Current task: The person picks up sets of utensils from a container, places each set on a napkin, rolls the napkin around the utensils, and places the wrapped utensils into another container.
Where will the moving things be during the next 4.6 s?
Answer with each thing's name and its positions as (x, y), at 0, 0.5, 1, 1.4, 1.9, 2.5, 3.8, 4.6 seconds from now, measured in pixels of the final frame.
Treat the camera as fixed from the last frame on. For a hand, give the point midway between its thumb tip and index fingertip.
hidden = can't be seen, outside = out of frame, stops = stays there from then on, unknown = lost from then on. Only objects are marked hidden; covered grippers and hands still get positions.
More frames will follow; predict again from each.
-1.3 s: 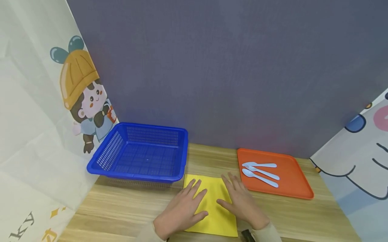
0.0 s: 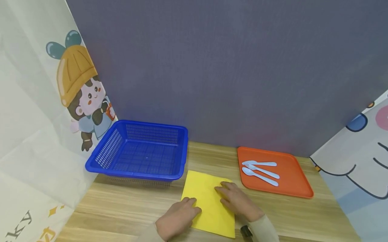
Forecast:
light blue plastic spoon: (259, 177) (259, 177) (259, 177) (259, 177) (259, 177) (258, 175) (228, 174) (209, 176)
left hand: (196, 220) (194, 207) (200, 203) (200, 202) (215, 198) (247, 197) (200, 199) unknown
right hand: (220, 196) (224, 197) (228, 200) (229, 201) (238, 191) (262, 178) (231, 178) (212, 180)

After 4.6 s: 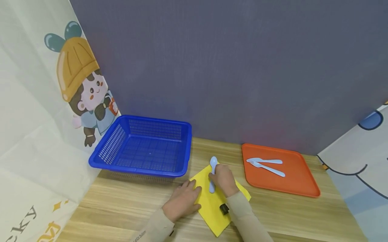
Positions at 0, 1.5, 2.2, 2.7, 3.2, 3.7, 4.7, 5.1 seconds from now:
light blue plastic fork: (269, 169) (266, 168) (266, 167) (258, 166) (236, 172) (221, 174) stops
right hand: (215, 178) (268, 169) (268, 169) (261, 170) (237, 176) (223, 177) stops

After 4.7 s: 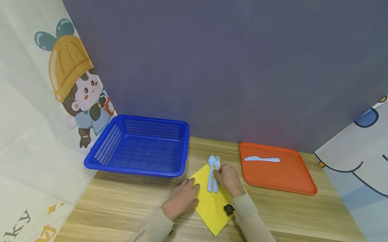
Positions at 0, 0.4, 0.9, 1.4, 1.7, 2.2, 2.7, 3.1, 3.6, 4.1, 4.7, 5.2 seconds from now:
light blue plastic knife: (263, 159) (263, 159) (263, 159) (263, 159) (261, 158) (261, 158) (259, 155) (249, 158) (231, 172) (223, 175) (221, 174) (222, 171)
left hand: (199, 197) (199, 197) (203, 193) (239, 195) (252, 194) (255, 193) (252, 190) (226, 181) (205, 187) (201, 193) (200, 195) (199, 200)
right hand: (219, 176) (220, 176) (223, 174) (254, 167) (263, 161) (267, 160) (267, 160) (255, 166) (233, 177) (225, 179) (223, 176) (228, 185)

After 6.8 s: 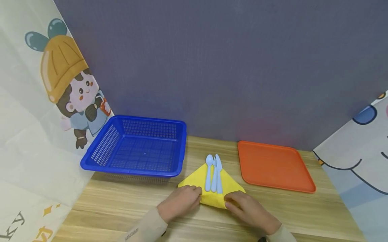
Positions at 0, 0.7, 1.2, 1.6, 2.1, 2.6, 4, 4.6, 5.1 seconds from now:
yellow napkin: (212, 190) (213, 183) (213, 182) (213, 182) (212, 182) (212, 182) (210, 181) (207, 180) (206, 180)
left hand: (200, 200) (200, 181) (193, 179) (206, 186) (221, 201) (220, 201) (220, 202) (221, 202) (217, 204)
right hand: (227, 205) (234, 194) (234, 192) (233, 192) (234, 192) (235, 189) (228, 189) (221, 188) (221, 183)

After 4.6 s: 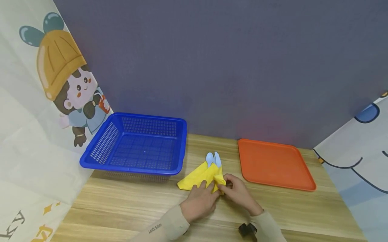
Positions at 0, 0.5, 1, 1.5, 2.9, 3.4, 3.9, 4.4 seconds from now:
left hand: (221, 200) (218, 202) (213, 205) (208, 206) (190, 184) (200, 179) (216, 182) (223, 185)
right hand: (221, 187) (221, 182) (216, 189) (214, 189) (213, 188) (213, 188) (213, 185) (216, 186)

